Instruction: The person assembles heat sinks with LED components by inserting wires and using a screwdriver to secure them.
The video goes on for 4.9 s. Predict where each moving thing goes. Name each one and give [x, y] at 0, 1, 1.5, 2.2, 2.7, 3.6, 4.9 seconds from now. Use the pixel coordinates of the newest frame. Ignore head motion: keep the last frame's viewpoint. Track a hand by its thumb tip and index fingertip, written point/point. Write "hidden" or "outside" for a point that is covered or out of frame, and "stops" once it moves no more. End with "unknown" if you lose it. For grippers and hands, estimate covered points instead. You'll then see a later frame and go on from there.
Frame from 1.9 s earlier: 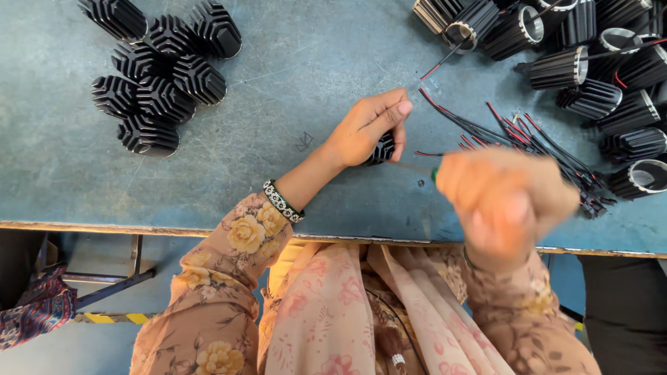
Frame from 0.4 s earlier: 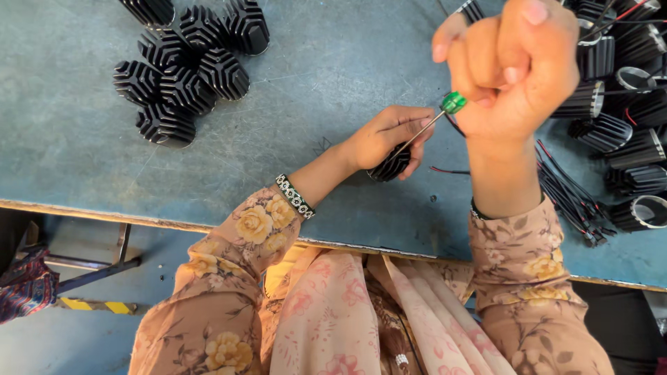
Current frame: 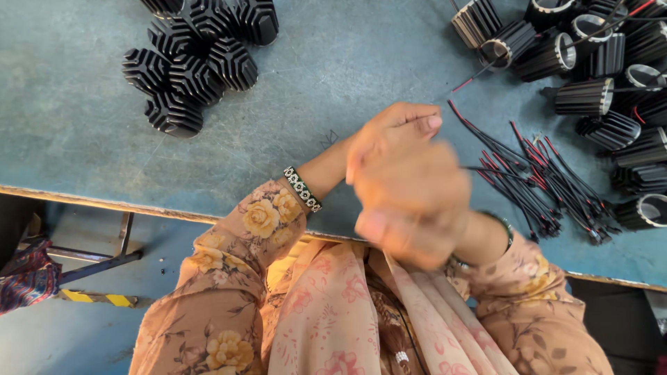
green-handled screwdriver: [463, 115] [457, 139] [614, 261] [465, 285] [452, 273] [434, 278] [422, 275]
black finned heat sink: [399, 163] [401, 163] [401, 155] [405, 159] [403, 160] [388, 170] [387, 170]
left hand: [434, 121]/[418, 141] [442, 127]/[422, 146] [430, 129]/[426, 135] [435, 140]/[424, 145] [433, 143]/[422, 146] [394, 136]/[388, 160] [386, 139]/[381, 155]
right hand: [367, 222]/[385, 221] [554, 86]/[530, 126] outside outside/[484, 368] outside/[451, 349] [439, 295]/[439, 266] [431, 300]/[436, 273]

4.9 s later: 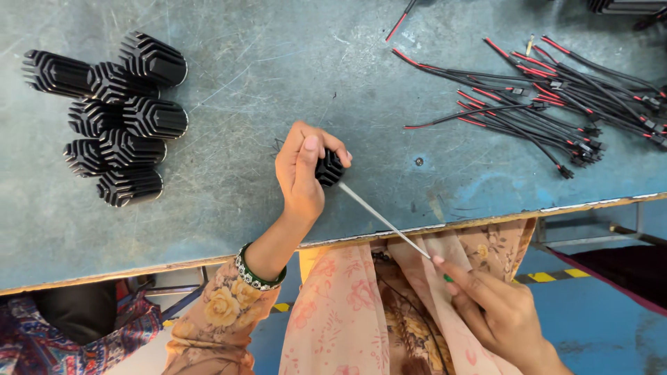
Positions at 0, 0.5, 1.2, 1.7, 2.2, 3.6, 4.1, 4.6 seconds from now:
green-handled screwdriver: [431, 260] [432, 253] [440, 267] [419, 242] [440, 270] [409, 241] [433, 253] [454, 235]
black finned heat sink: [329, 169] [330, 169] [332, 169] [330, 169] [331, 169] [332, 167] [329, 166] [323, 157]
left hand: [308, 138]/[319, 153] [311, 141]/[321, 154] [315, 143]/[325, 159] [308, 137]/[318, 158] [312, 137]/[324, 156] [313, 133]/[323, 155] [312, 139]/[318, 149] [296, 134]/[310, 138]
right hand: [451, 285]/[445, 256] [456, 285]/[445, 253] [478, 302]/[437, 262] [447, 277]/[433, 249] [471, 313]/[435, 262] [413, 249]/[409, 247] [440, 262]/[434, 256] [464, 264]/[462, 257]

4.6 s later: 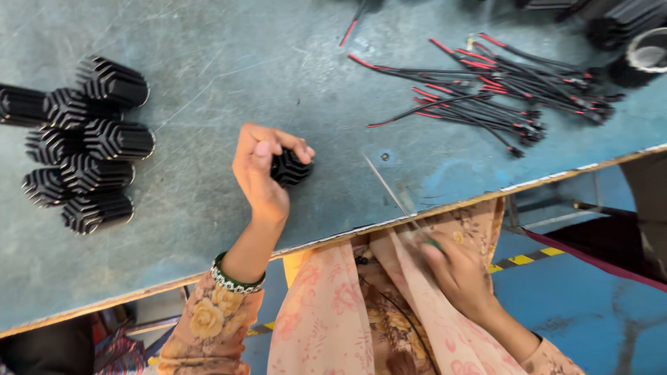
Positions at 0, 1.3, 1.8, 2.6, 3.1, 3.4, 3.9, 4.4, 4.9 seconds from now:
green-handled screwdriver: [422, 232] [223, 3] stops
black finned heat sink: [290, 167] [280, 140] [280, 140] [280, 140] [280, 140] [280, 140] [311, 161] [355, 175] [365, 178]
black wire with red tip and connector: [429, 106] [425, 100] [409, 216] [369, 216] [416, 199] [450, 174] [532, 211] [487, 250] [476, 241]
left hand: [261, 145]/[276, 149] [288, 157]/[268, 143] [361, 197]/[356, 177] [354, 203]/[350, 190] [295, 188]/[240, 135] [302, 171]/[236, 124] [338, 176]/[294, 150] [372, 192]/[347, 162] [379, 195]/[358, 166]
right hand: [435, 260]/[433, 254] [411, 107]/[412, 105] [391, 205]/[390, 196] [376, 213]/[374, 203] [412, 190]/[410, 174] [456, 169]/[445, 153] [499, 209]/[502, 197] [456, 235]/[463, 226] [442, 224]/[449, 216]

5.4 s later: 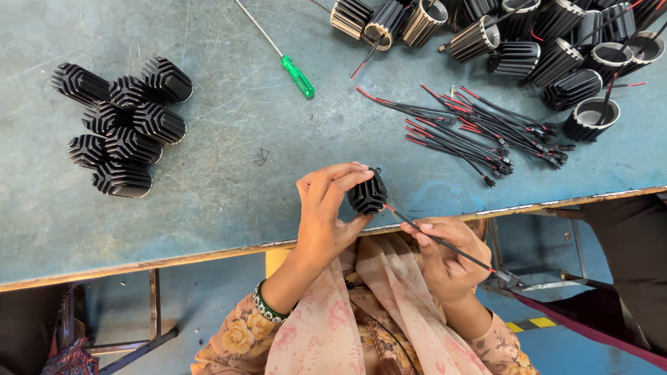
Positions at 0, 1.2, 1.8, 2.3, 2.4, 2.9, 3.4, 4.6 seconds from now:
black finned heat sink: [367, 193] [368, 193] [373, 198] [381, 204] [383, 206] [381, 206] [377, 205] [369, 214]
black wire with red tip and connector: [446, 245] [452, 237] [429, 244] [416, 227] [416, 234] [425, 232] [413, 223] [410, 220]
left hand: [377, 208]/[367, 174] [381, 208]/[368, 173] [378, 215]/[374, 180] [383, 226]/[385, 186] [385, 228]/[385, 186] [386, 227]/[386, 187] [382, 224]/[383, 183] [384, 236]/[379, 189]
right hand: [422, 232]/[427, 224] [432, 227]/[438, 220] [412, 231]/[423, 227] [394, 221]/[410, 210] [398, 226]/[413, 210] [415, 229]/[426, 222] [410, 224]/[422, 217] [400, 244]/[420, 213]

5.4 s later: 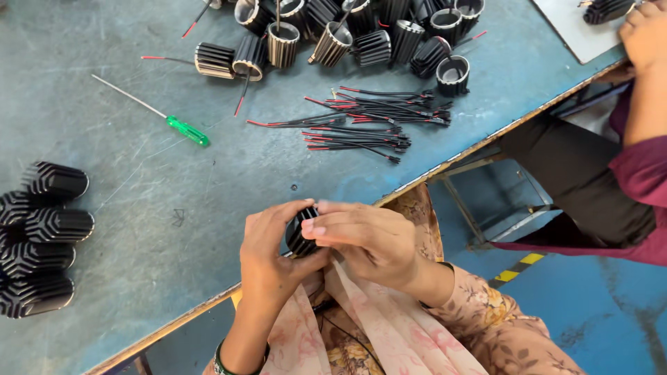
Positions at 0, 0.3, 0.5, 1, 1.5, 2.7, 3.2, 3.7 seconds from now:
black finned heat sink: [303, 232] [310, 227] [310, 229] [305, 238] [276, 217] [509, 27] hidden hidden
black wire with red tip and connector: [331, 219] [335, 216] [339, 213] [321, 221] [309, 227] [534, 5] hidden hidden
left hand: [323, 247]/[305, 203] [331, 240]/[311, 198] [332, 242]/[309, 201] [328, 250]/[304, 208] [253, 220]/[273, 197] [231, 228]/[222, 216] [218, 227]/[212, 213] [206, 247]/[195, 235]
right hand: [330, 230]/[321, 226] [335, 220]/[329, 213] [335, 218]/[335, 203] [324, 237]/[327, 224] [315, 238]/[314, 216] [526, 5]/outside outside [441, 82]/[447, 76]

